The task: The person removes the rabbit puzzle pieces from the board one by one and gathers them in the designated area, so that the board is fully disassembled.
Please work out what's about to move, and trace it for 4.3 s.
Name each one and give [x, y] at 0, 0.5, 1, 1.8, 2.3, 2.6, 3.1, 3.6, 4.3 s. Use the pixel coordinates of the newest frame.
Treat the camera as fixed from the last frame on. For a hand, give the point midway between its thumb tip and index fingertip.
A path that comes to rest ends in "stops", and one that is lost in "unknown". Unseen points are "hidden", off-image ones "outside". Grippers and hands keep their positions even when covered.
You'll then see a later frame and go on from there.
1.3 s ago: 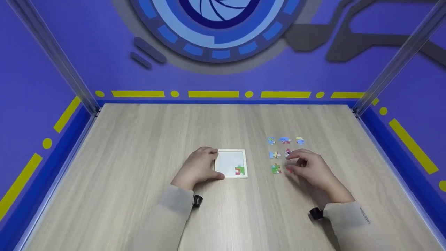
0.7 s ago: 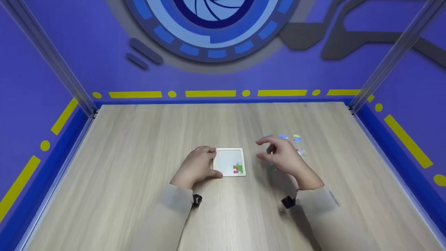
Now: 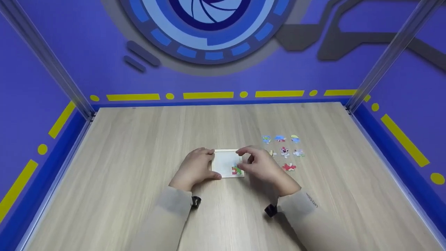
green and red puzzle piece: [236, 170] [237, 170] [237, 169] [238, 169] [244, 163] [254, 159] [273, 157] [293, 157] [303, 164]
right hand: [240, 162] [234, 174] [235, 175] [235, 174] [241, 166] [253, 160] [274, 157] [295, 157] [303, 162]

